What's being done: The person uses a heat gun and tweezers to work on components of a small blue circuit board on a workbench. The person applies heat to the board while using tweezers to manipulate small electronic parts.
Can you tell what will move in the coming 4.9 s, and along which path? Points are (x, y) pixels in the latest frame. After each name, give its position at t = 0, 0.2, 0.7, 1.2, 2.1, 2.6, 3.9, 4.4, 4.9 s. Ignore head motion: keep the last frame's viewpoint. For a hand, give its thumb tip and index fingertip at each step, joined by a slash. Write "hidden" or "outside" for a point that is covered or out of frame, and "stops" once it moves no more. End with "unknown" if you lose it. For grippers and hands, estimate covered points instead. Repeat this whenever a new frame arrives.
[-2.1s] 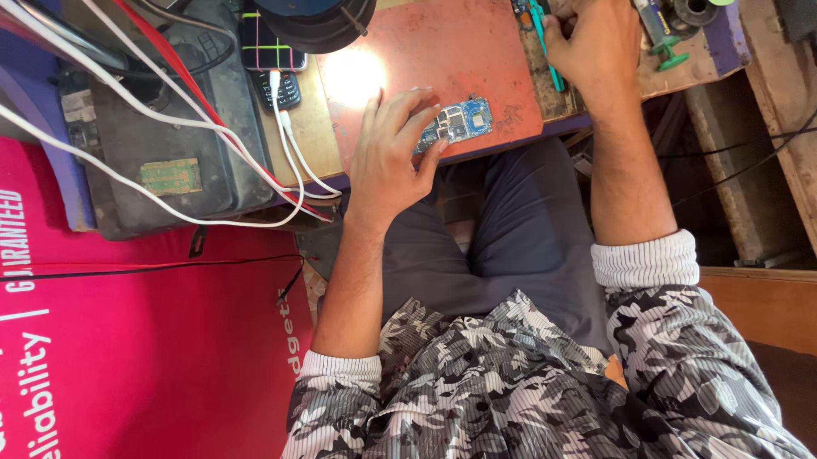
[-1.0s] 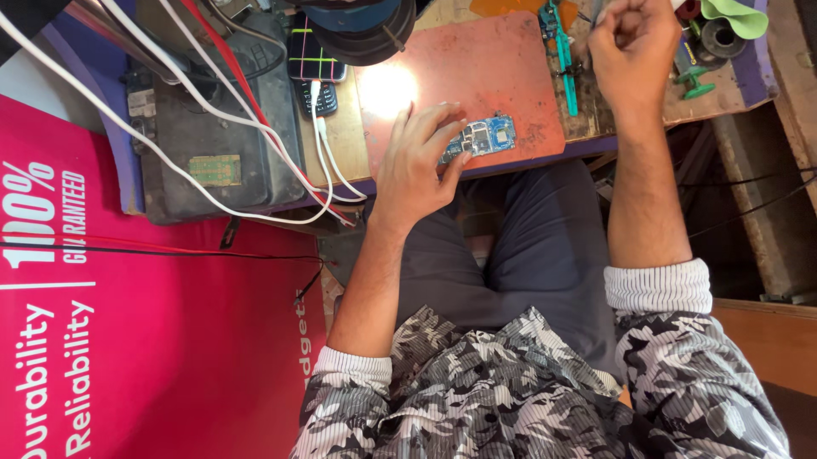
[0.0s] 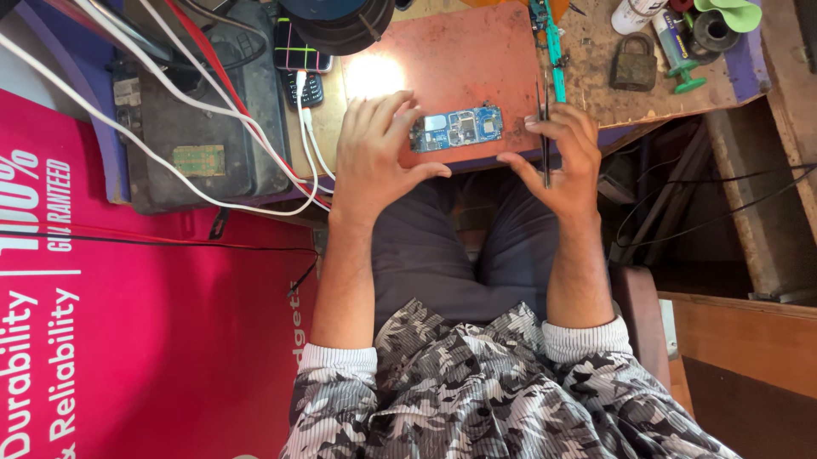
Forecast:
black heat gun: hidden hidden hidden hidden hidden hidden hidden (457, 234) (563, 89)
dark metal tweezers: (544, 134) (545, 127) (549, 126) (550, 139) (543, 129) (542, 127) (604, 182) (603, 173) (600, 159)
left hand: (450, 171)/(415, 109) (450, 164)/(414, 104) (447, 154)/(415, 106) (396, 141)/(384, 115) (92, 80)/(72, 60) (111, 151)/(88, 130) (127, 355)/(93, 323) (426, 350)/(363, 269) (157, 185)/(186, 185)
right hand: (499, 157)/(533, 126) (500, 148)/(535, 120) (506, 138)/(539, 111) (520, 139)/(539, 115) (522, 132)/(533, 116) (522, 128)/(530, 114) (591, 146)/(591, 129) (472, 251)/(492, 213) (533, 137)/(566, 85)

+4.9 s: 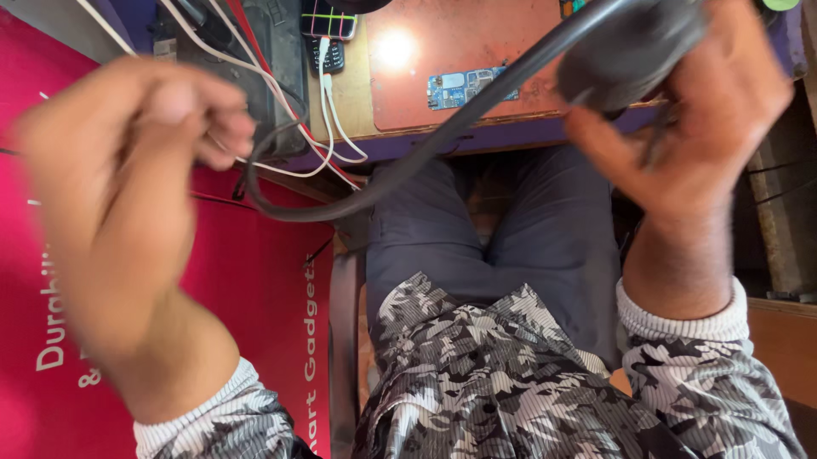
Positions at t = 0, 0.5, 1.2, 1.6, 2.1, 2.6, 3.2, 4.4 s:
black heat gun: (628, 54) (642, 63) (600, 51) (536, 45) (439, 66) (380, 83) (407, 74) (425, 86)
dark metal tweezers: (659, 131) (661, 122) (641, 107) (587, 108) (694, 66) (573, 47) (608, 61) (613, 67)
small blue circuit board: (467, 88) (467, 88) (467, 88) (467, 88) (467, 88) (514, 52) (532, 27) (532, 27)
left hand: (213, 105)/(238, 115) (382, 31)/(318, 32) (209, 117)/(216, 123) (522, 155)/(470, 85) (505, 89)/(484, 56) (495, 73)/(462, 31) (505, 73)/(484, 31) (508, 86)/(484, 38)
right hand: (587, 107)/(633, 48) (582, 108)/(617, 72) (563, 104)/(598, 56) (511, 107)/(553, 56) (603, 81)/(632, 30) (538, 96)/(547, 56) (591, 68)/(594, 45) (581, 73)/(592, 69)

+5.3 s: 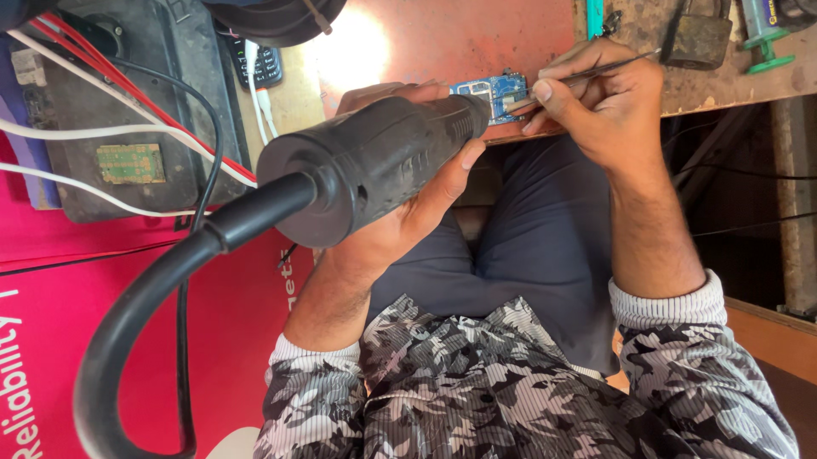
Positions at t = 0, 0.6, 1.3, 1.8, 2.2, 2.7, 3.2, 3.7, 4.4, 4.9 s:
black heat gun: (377, 159) (373, 157) (397, 141) (386, 132) (417, 127) (422, 124) (422, 118) (421, 115) (420, 112) (420, 120)
dark metal tweezers: (582, 77) (568, 84) (566, 83) (570, 77) stops
left hand: (474, 148)/(447, 108) (472, 147)/(445, 111) (477, 149)/(445, 99) (482, 137)/(456, 96) (490, 141)/(461, 111) (487, 140)/(458, 113) (490, 139)/(458, 115) (489, 143)/(459, 118) (490, 140)/(455, 114) (488, 133)/(459, 110)
right hand: (544, 84)/(551, 77) (539, 85)/(548, 84) (535, 100)/(543, 88) (536, 95)/(545, 83) (537, 95)/(545, 84) (538, 92)/(546, 83) (537, 93)/(547, 84) (537, 93)/(544, 82) (544, 93)/(553, 76) (543, 93)/(553, 78)

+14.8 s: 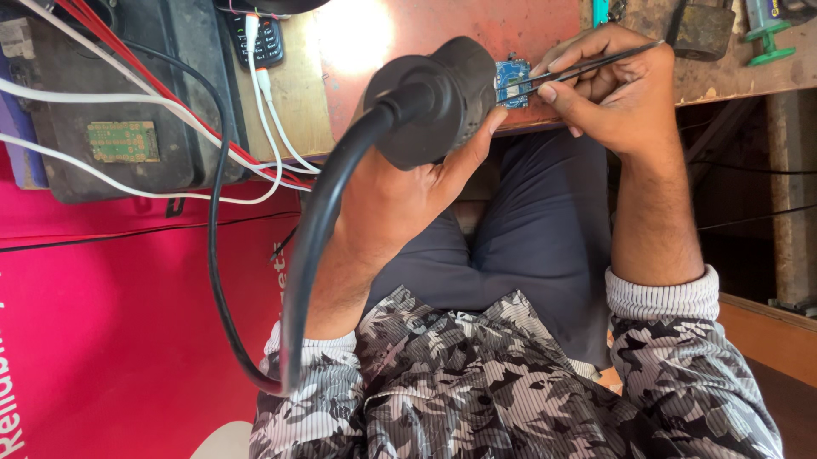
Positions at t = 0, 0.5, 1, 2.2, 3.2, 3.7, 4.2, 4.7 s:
black heat gun: (431, 101) (440, 105) (443, 101) (443, 103) (436, 101) (440, 101) (436, 101) (448, 106)
left hand: (496, 130)/(461, 108) (501, 137)/(475, 101) (504, 135)/(470, 104) (501, 120)/(465, 90) (500, 127)/(469, 89) (504, 137)/(475, 111) (499, 132)/(467, 112) (510, 126)/(471, 90)

